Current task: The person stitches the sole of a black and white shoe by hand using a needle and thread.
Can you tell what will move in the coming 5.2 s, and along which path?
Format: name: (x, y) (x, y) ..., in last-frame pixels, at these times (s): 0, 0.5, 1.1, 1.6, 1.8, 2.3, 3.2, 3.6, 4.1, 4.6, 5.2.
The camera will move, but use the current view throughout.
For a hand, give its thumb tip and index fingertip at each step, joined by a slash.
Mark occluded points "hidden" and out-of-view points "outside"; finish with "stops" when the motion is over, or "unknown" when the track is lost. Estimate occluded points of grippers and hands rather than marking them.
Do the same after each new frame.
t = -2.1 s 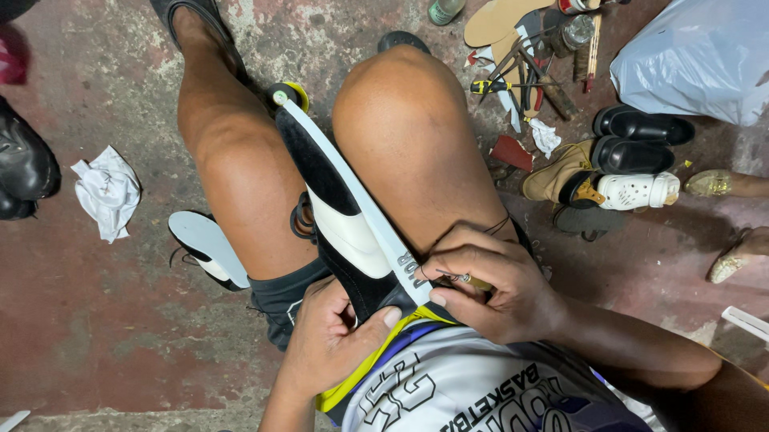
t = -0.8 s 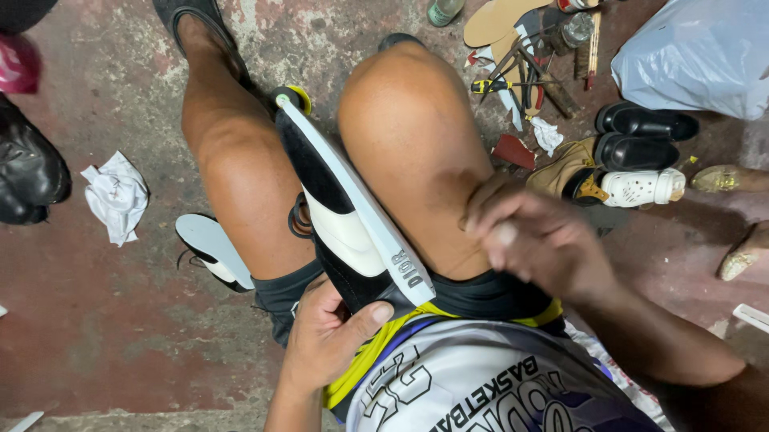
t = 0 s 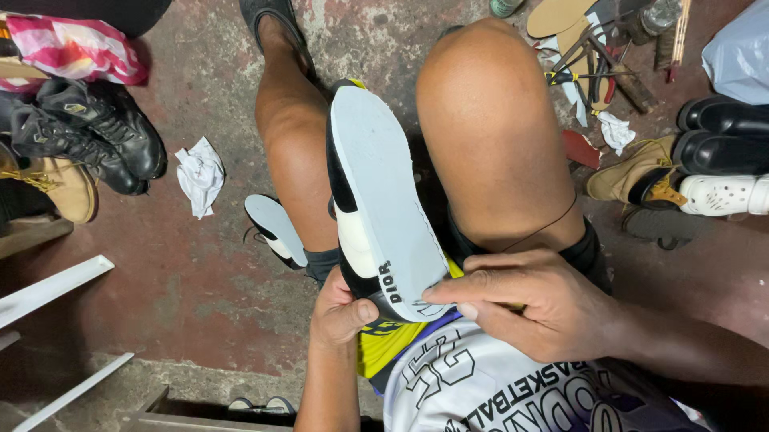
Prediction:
black and white Dior sneaker: (382, 210) (385, 209) (398, 211) (401, 214) (401, 217) (407, 207) (424, 204) (425, 202) (409, 215) (407, 211) (405, 210)
stitching awl with wooden handle: (463, 305) (471, 298) (471, 271) (477, 276) (475, 279) (474, 274) (533, 238) (539, 242) (514, 256) (492, 263) (488, 265)
black sewing thread: (529, 238) (531, 232) (477, 252) (477, 252) (477, 252) (477, 252) (404, 297) (368, 320) (484, 249) (480, 247) hidden
left hand: (371, 310)/(392, 265) (383, 309)/(400, 271) (442, 305)/(431, 264) (451, 313)/(437, 272) (454, 308)/(443, 274) (455, 299)/(443, 269) (352, 315)/(340, 281) (348, 308)/(361, 318) (409, 292)/(401, 305) (410, 286)/(417, 286) (403, 298)/(396, 303)
right hand: (468, 308)/(434, 292) (486, 303)/(442, 288) (507, 276)/(472, 271) (520, 279)/(485, 264) (511, 283)/(485, 267) (500, 285)/(494, 274) (524, 256)/(518, 253) (520, 258)/(514, 256) (507, 273)/(499, 265) (504, 271)/(491, 260) (493, 282)/(493, 259)

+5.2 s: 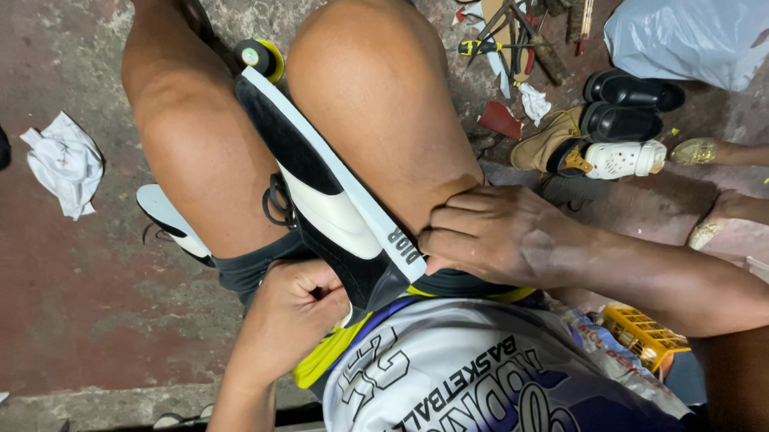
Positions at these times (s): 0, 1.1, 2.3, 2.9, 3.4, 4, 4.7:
black and white Dior sneaker: (334, 204) (309, 208) (297, 214) (300, 203) (295, 201) (312, 192) (322, 204)
stitching awl with wooden handle: (429, 257) (465, 252) (479, 256) (425, 272) (690, 36) (583, 130) (442, 253)
black sewing thread: hidden (432, 236) (415, 295) (386, 294) (433, 231) (446, 229) (423, 248)
left hand: (342, 300)/(334, 308) (426, 298)/(416, 281) (430, 309)/(386, 237) (443, 319)/(351, 239) (451, 326)/(370, 238) (435, 314)/(368, 242) (309, 294)/(276, 325)
right hand: (435, 275)/(434, 250) (446, 284)/(498, 237) (450, 296)/(439, 277) (412, 306)/(400, 267) (647, 68)/(651, 66) (454, 275)/(432, 255) (394, 299)/(398, 222)

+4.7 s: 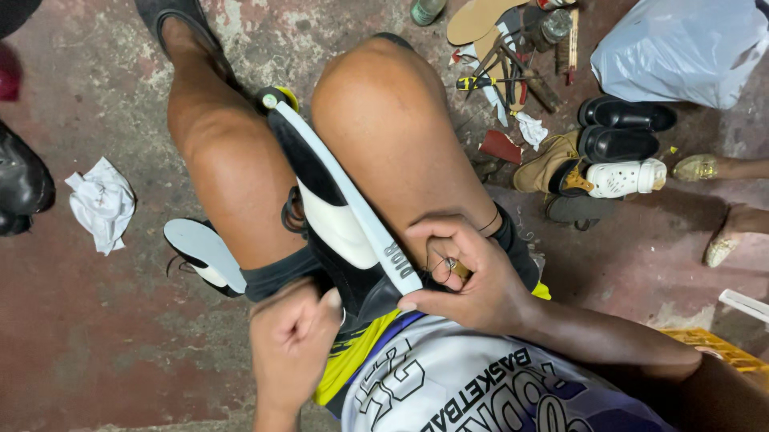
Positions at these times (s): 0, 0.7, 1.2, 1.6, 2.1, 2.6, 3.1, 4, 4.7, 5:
black and white Dior sneaker: (342, 220) (342, 225) (345, 224) (339, 224) (345, 233) (346, 243) (339, 232) (325, 234) (332, 236) (329, 239)
stitching awl with wooden handle: (454, 265) (462, 279) (430, 271) (442, 269) (493, 205) (490, 208) (503, 200) (452, 281) (483, 231) (479, 243)
black sewing thread: (436, 260) (434, 256) (489, 223) (420, 263) (475, 185) (479, 178) (423, 279) (425, 234) (449, 251) (465, 233)
left hand: (329, 304)/(298, 331) (341, 298)/(333, 293) (337, 310)/(319, 317) (261, 297)/(298, 321) (347, 301)/(346, 296) (355, 309)/(336, 323) (380, 319)/(373, 300) (345, 325)/(348, 287) (323, 319)/(311, 319) (285, 319)/(274, 343)
right hand: (408, 309)/(413, 236) (439, 332)/(425, 225) (436, 303)/(427, 263) (445, 278)/(459, 278) (495, 225)/(493, 243) (460, 228)/(486, 243) (515, 208)/(484, 216) (419, 318)/(418, 284) (474, 252)/(466, 248) (435, 295)/(424, 283)

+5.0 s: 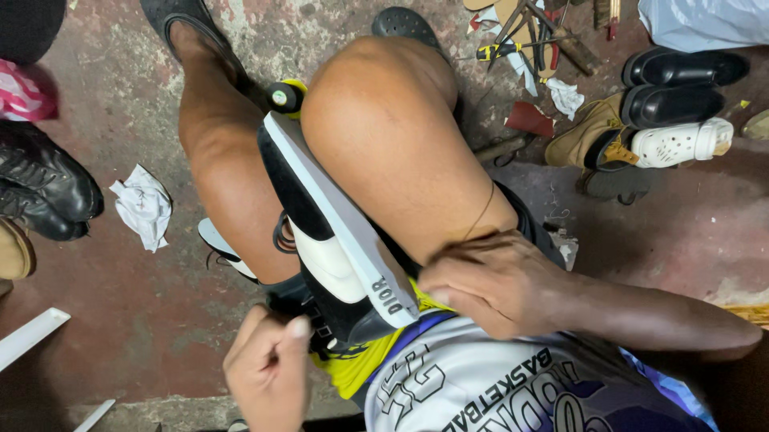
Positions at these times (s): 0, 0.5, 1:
stitching awl with wooden handle: (488, 235) (479, 259) (491, 252)
black sewing thread: (473, 226) (453, 253) (494, 197)
left hand: (299, 317)/(290, 340) (339, 313)/(336, 301) (304, 308)/(323, 305)
right hand: (440, 293)/(429, 281) (454, 269)/(459, 271) (463, 264)/(474, 270)

